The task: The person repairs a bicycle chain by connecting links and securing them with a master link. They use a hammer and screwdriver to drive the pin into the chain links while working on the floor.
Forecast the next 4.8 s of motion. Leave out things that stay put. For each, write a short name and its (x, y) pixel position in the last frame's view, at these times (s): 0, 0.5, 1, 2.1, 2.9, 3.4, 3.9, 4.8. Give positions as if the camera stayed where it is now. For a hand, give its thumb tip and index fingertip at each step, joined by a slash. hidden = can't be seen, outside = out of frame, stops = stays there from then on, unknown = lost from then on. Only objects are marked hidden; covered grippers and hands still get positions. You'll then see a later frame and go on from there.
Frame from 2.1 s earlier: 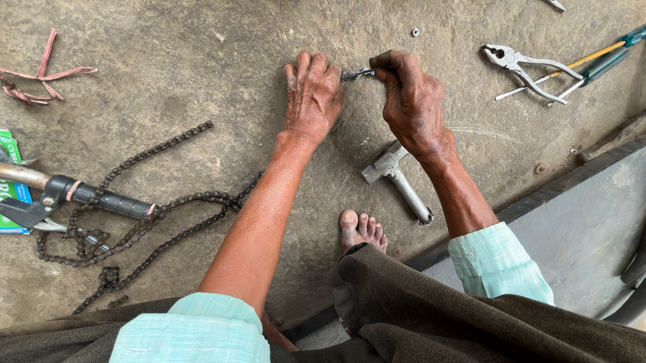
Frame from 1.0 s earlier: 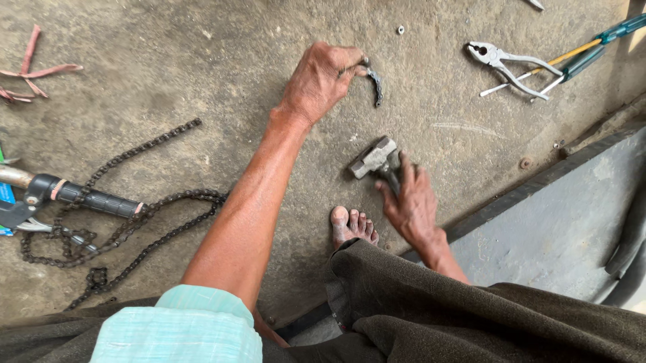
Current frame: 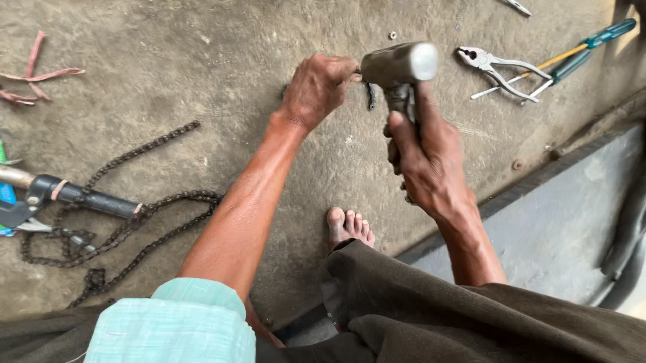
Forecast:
small steel hammer: (399, 86) (421, 67) (417, 115) (407, 157) stops
bicycle chain: (214, 198) (213, 196) (214, 202) (276, 132) (274, 144) (273, 156) (272, 172) (275, 170)
thin metal punch rod: (355, 74) (351, 71) (347, 68) (312, 30) (310, 31) (309, 28) (315, 31) (329, 42)
left hand: (350, 72)/(349, 86) (353, 74)/(345, 85) (353, 68)/(354, 65) (312, 17)/(316, 13) (312, 19)/(314, 17) (310, 18)/(312, 14) (318, 23)/(320, 18) (336, 33)/(335, 30)
right hand: (395, 119)/(413, 72) (404, 104)/(422, 57) (411, 140)/(431, 100) (390, 49)/(387, 37) (402, 40)/(408, 27) (358, 78)/(361, 73) (340, 86)/(347, 77) (358, 63)/(365, 53)

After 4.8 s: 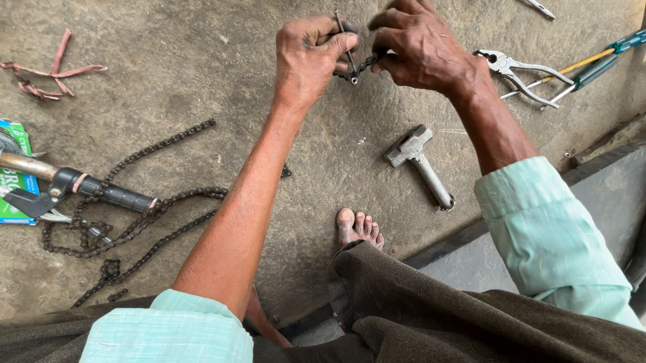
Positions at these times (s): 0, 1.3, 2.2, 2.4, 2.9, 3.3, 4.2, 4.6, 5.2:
small steel hammer: (421, 163) (421, 163) (406, 157) (421, 124) (407, 124) (416, 145) (427, 175) stops
bicycle chain: (286, 169) (236, 194) (246, 184) (245, 184) (242, 189) (221, 194) (238, 177) (242, 170) (230, 176)
thin metal punch rod: (345, 42) (365, 61) hidden hidden (359, 61) (346, 34) (377, 68) (401, 70) (435, 72)
left hand: (353, 34)/(352, 31) (371, 69)/(367, 65) (359, 78)/(367, 74) (353, 80)/(369, 72) (360, 61)/(364, 58) (350, 24)/(350, 24) (383, 54)/(381, 52) (417, 85)/(405, 84) (369, 143)/(370, 128)
right hand: (373, 64)/(381, 53) (377, 81)/(383, 68) (406, 162)/(429, 127) (413, 136)/(463, 86) (413, 140)/(461, 95) (423, 161)/(430, 129) (381, 135)/(385, 118) (385, 127)/(386, 115) (405, 104)/(401, 105)

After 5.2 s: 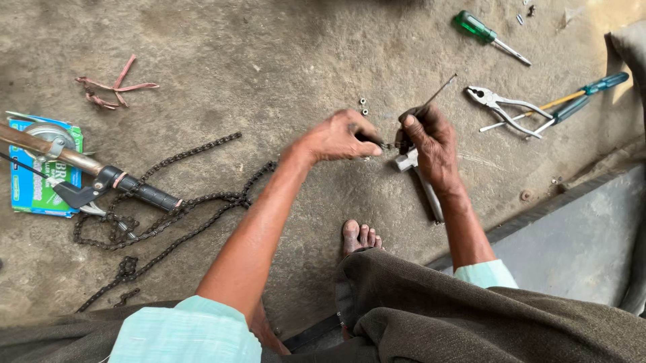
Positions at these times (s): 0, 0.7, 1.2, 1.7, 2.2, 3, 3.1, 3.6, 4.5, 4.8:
bicycle chain: (254, 178) (261, 174) (266, 170) (267, 170) (264, 171) (263, 172) (262, 173) stops
thin metal punch rod: (434, 96) (424, 94) (442, 80) stops
left hand: (378, 156)/(378, 144) (361, 148)/(360, 134) (352, 150)/(351, 144) (362, 135)/(357, 130) (359, 117)/(353, 111) (354, 117)/(353, 107) (354, 117)/(353, 106) (355, 109)/(354, 97) stops
right hand: (408, 120)/(406, 122) (431, 115)/(435, 104) (378, 136)/(379, 133) (386, 142)/(398, 126) (385, 116)/(394, 106) (367, 119)/(372, 105) (367, 118)/(372, 106) (370, 110)/(375, 98) stops

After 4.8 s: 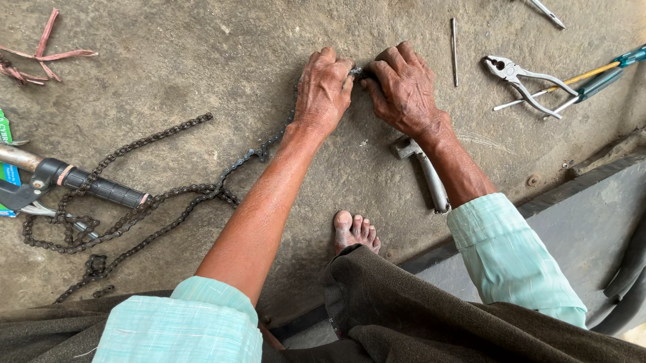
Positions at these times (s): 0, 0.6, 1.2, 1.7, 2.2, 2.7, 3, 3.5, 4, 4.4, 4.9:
small steel hammer: (425, 167) (425, 167) (425, 167) (425, 167) (425, 167) (425, 167) (425, 167) (425, 167) (425, 167) (422, 152) (415, 152)
thin metal punch rod: (454, 52) (454, 52) (442, 53) (393, 63) (389, 67) (382, 74) (382, 70) (390, 61) (390, 61) (385, 66) (384, 65)
left hand: (350, 78)/(349, 62) (348, 79)/(347, 64) (348, 80)/(347, 64) (346, 82)/(347, 64) (347, 80)/(348, 63) (349, 81)/(349, 63) (354, 78)/(358, 54) (390, 70)/(396, 53) (398, 69)/(401, 56) (388, 72)/(390, 60) (387, 70)/(390, 59)
right hand: (364, 81)/(369, 69) (415, 61)/(424, 45) (447, 60)/(446, 39) (382, 64)/(387, 59) (378, 70)/(381, 64) (374, 76)/(373, 70) (375, 71)/(374, 66) (385, 70)/(382, 74) (418, 140)/(442, 116) (418, 170)/(443, 140) (392, 122)/(407, 90)

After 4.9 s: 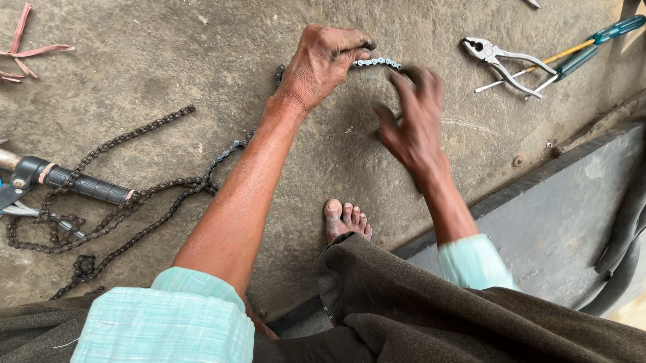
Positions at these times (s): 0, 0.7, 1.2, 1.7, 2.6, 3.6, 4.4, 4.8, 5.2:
small steel hammer: (397, 135) (389, 135) (389, 135) (389, 135) (406, 134) (420, 40) (408, 131) stops
bicycle chain: (222, 156) (220, 156) (219, 159) (219, 160) (224, 158) (231, 146) (217, 154) (213, 156) (215, 147)
thin metal punch rod: (363, 47) (364, 47) (363, 48) (362, 48) (367, 52) hidden (354, 20) (353, 34) (381, 63)
left hand: (367, 53)/(370, 43) (369, 54)/(370, 41) (368, 54)/(371, 40) (365, 53)/(369, 39) (357, 55)/(359, 61) (346, 57)/(348, 67) (358, 6)/(358, 13) (362, 16)/(361, 24) (382, 59)/(373, 73)
right hand: (376, 107)/(389, 73) (354, 61)/(350, 45) (350, 63)/(348, 48) (351, 60)/(348, 45) (404, 147)/(430, 109) (417, 84)/(479, 16) (409, 102)/(415, 71) (361, 110)/(364, 90) (386, 129)/(386, 114)

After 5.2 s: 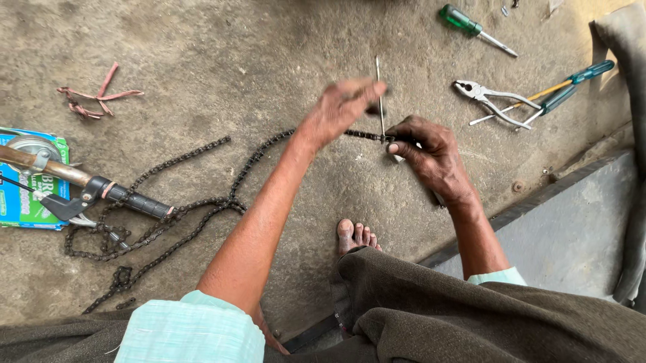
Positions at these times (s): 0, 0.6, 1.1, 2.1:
bicycle chain: (247, 165) (248, 161) (270, 223) (119, 300)
thin metal punch rod: (381, 98) (364, 104) (323, 25) outside
silver pliers: (492, 100) (492, 100) (492, 97) (397, 110)
left hand: (382, 96)/(375, 108) (370, 150)/(372, 141) (361, 78)/(362, 78) (239, 27)/outside
right hand: (386, 149)/(386, 138) (386, 145)/(383, 129) (480, 126)/(504, 87) (415, 192)/(384, 155)

